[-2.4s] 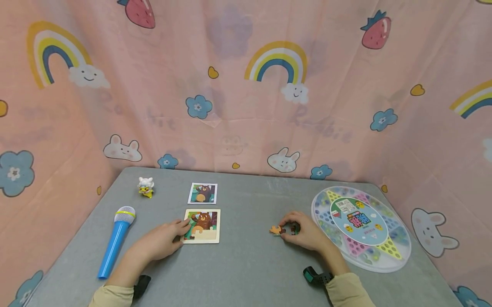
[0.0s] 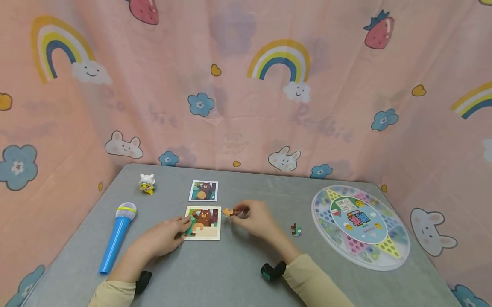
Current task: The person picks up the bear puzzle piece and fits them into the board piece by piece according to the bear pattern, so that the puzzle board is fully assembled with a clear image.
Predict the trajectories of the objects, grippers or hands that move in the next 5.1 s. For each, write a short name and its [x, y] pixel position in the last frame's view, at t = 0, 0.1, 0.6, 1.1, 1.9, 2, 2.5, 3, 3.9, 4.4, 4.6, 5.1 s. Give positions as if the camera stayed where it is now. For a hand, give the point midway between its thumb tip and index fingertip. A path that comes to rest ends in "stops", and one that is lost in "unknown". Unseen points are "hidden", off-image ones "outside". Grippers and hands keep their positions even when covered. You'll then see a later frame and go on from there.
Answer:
orange and brown puzzle piece: [228, 212] [221, 214] [202, 226] [201, 229] stops
right hand: [239, 214] [234, 216] [216, 227] [213, 230] [212, 230] [212, 230] [211, 229] [211, 229] [219, 228] [272, 217] [291, 216] [303, 228]

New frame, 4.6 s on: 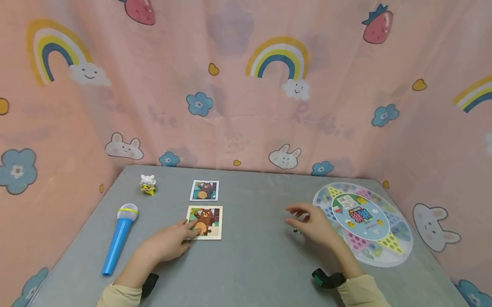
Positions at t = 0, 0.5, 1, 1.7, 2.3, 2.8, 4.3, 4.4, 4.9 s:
green and brown puzzle piece: [296, 230] [298, 227] [297, 228] [297, 227] [299, 223] [300, 220] [232, 216] [226, 217] [214, 229]
right hand: [292, 214] [304, 226] [305, 229] [306, 228] [307, 225] [307, 222] [242, 217] [236, 219] [222, 230]

